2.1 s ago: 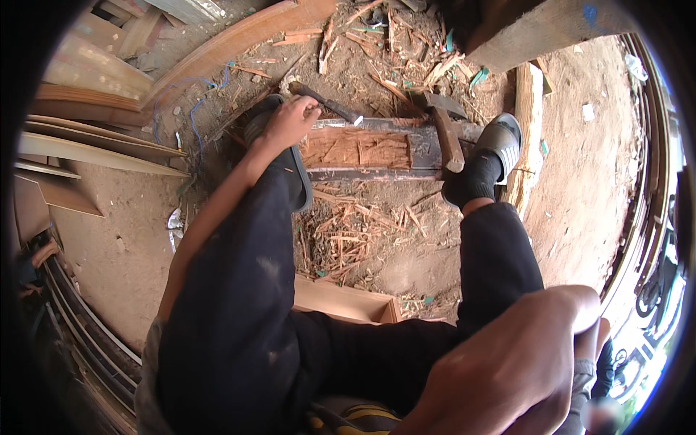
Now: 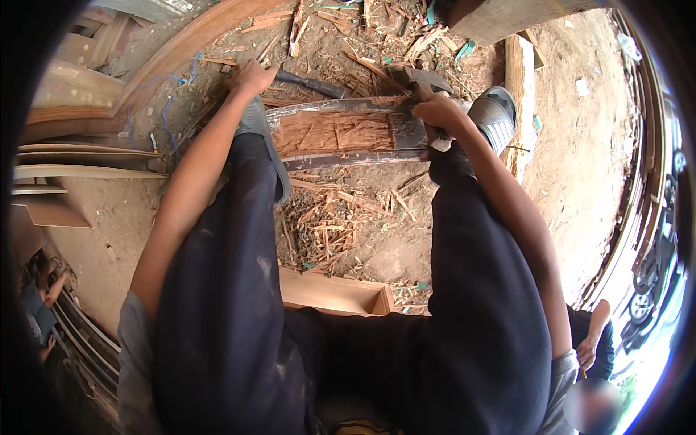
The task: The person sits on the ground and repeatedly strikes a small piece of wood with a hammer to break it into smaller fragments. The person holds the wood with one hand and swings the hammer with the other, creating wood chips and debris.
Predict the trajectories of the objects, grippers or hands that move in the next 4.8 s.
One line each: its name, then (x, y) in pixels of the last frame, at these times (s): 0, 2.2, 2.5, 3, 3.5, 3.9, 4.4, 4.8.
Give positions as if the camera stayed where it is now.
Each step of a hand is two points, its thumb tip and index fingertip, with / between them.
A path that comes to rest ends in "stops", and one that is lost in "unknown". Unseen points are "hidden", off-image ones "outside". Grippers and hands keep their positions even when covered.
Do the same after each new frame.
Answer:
chisel with frayed wooden handle: (291, 79) (361, 78) (361, 79) (361, 75) (361, 83) (372, 77) (368, 75) (359, 85)
hatchet-like hammer with wooden handle: (431, 103) hidden (429, 106) (452, 96) (390, 65) (454, 48) (524, 57) (388, 65)
left hand: (282, 66)/(260, 73) (391, 66)/(390, 74) (389, 69)/(386, 76) (384, 64)/(372, 73) (397, 64)/(389, 67) (393, 62)/(386, 68) (387, 67)/(373, 75) (393, 72)/(386, 77)

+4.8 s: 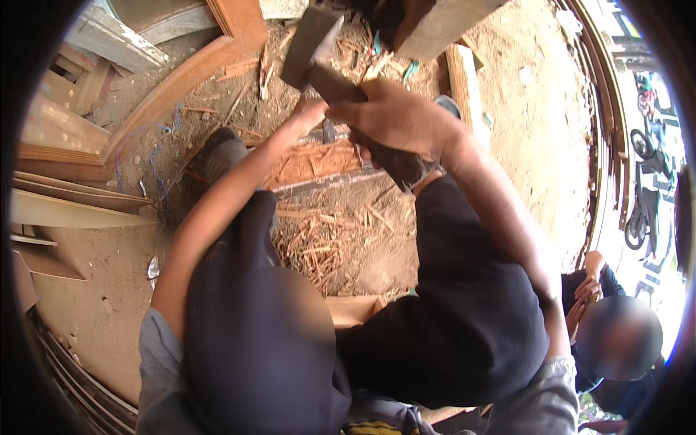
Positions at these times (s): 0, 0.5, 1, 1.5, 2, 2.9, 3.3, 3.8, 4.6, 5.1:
chisel with frayed wooden handle: (324, 117) (320, 114) (332, 109) (325, 109) (327, 114) (307, 112) (314, 111) (316, 107) (308, 112) (318, 107)
hatchet-like hammer with wooden handle: (346, 96) (340, 97) (391, 70) (471, 39) (369, 101) (392, 141) (393, 139) (381, 125) (349, 91) (376, 75)
left hand: (351, 102)/(346, 108) (344, 101)/(337, 111) (353, 99)/(343, 112) (338, 102)/(327, 114) (347, 98)/(345, 100) (314, 73)/(307, 87) (317, 70)/(310, 89) (328, 82)/(319, 91) (334, 86)/(326, 96) (332, 90)/(323, 98)
right hand: (342, 121)/(349, 112) (338, 91)/(336, 70) outside outside/(391, 3) (364, 108)/(372, 117) (378, 141)/(387, 152) (380, 140)/(388, 150) outside (342, 40)/(350, 49) unknown

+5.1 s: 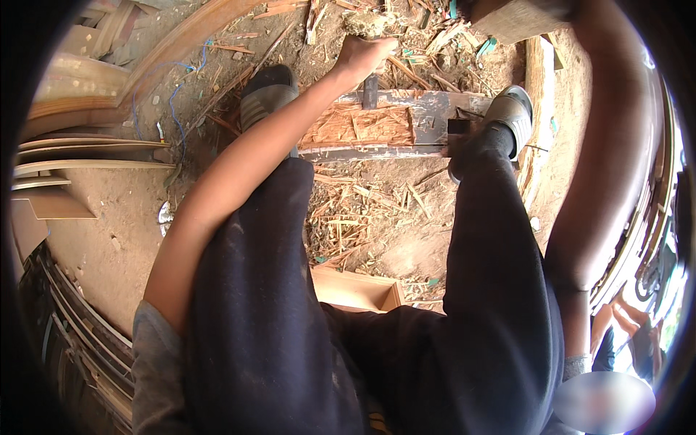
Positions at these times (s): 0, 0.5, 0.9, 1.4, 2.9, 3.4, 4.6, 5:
chisel with frayed wooden handle: (370, 63) (364, 64) (360, 74) (360, 63) (342, 71) (344, 69) (353, 68) (350, 73)
hatchet-like hammer with wooden handle: (474, 50) (527, 46) (403, 49) (457, 86) (430, 97) (459, 46) (450, 61) (379, 65)
left hand: (389, 47)/(378, 54) (382, 48)/(368, 58) (380, 45)/(377, 51) (373, 42)/(372, 52) (361, 43)/(351, 63) (366, 45)/(363, 57) (370, 44)/(371, 57) (373, 43)/(370, 52)

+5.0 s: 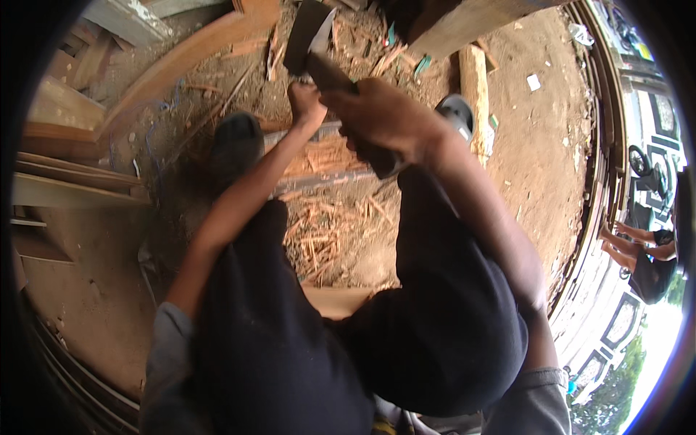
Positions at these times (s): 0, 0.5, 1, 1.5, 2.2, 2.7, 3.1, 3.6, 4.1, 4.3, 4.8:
hatchet-like hammer with wooden handle: (337, 87) (351, 58) (415, 27) (453, 32) (369, 99) (368, 108) (366, 142) (364, 148) (360, 141) (372, 142) (434, 12)
left hand: (328, 73)/(326, 80) (328, 77)/(329, 86) (331, 76)/(331, 86) (330, 76)/(330, 92) (321, 71)/(322, 84) (318, 66)/(317, 75) (319, 67)/(315, 79) (325, 74)/(312, 92) (215, 172)/(216, 169) (218, 176)/(219, 176) (272, 123)/(256, 108)
right hand: (328, 92)/(341, 114) (343, 62)/(353, 63) outside outside (355, 96)/(361, 116) (358, 115)/(367, 135) (361, 167)/(379, 173) (369, 186)/(374, 180) (366, 158)/(378, 165) (369, 155)/(379, 166) (423, 7)/(424, 22)

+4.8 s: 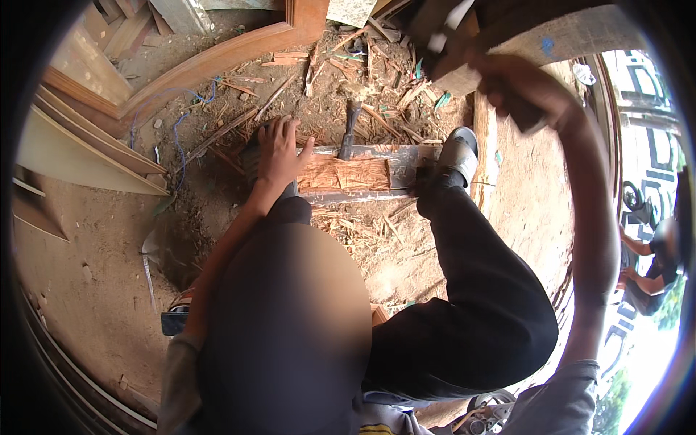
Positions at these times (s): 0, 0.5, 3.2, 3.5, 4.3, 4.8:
hatchet-like hammer with wooden handle: (478, 67) (392, 93) (554, 75) (498, 92) (405, 130) (407, 155)
left hand: (310, 137)/(296, 120) (289, 133)/(287, 122) (290, 140)/(288, 132) (296, 136)/(294, 128) (360, 89)/(351, 78) (359, 84)/(346, 86)
right hand: (472, 63)/(468, 74) (383, 105)/(390, 114) (520, 30)/(508, 47) unknown

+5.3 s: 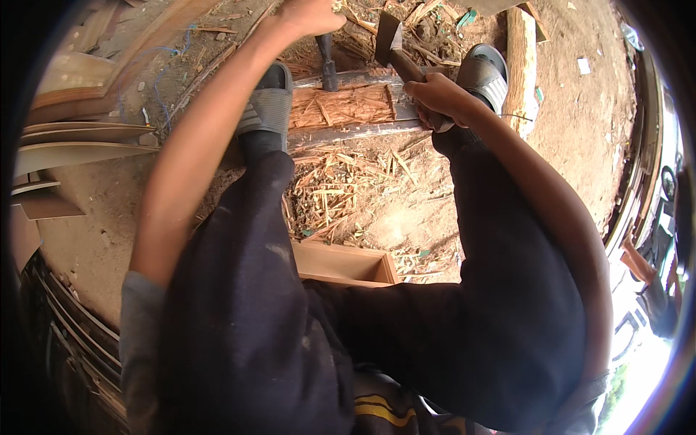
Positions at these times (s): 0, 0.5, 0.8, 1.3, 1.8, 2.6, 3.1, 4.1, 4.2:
chisel with frayed wooden handle: (324, 46) (329, 78) (331, 187) (359, 206) (354, 198) (366, 173) (375, 35) (385, 39) (391, 39)
left hand: (332, 16)/(323, 15) (324, 83)/(313, 71) (310, 174)/(318, 163) (333, 200)/(343, 203) (355, 200)/(363, 198) (361, 188)/(346, 170) (413, 21)/(402, 28) (409, 28)/(404, 36) (410, 26)/(409, 30)

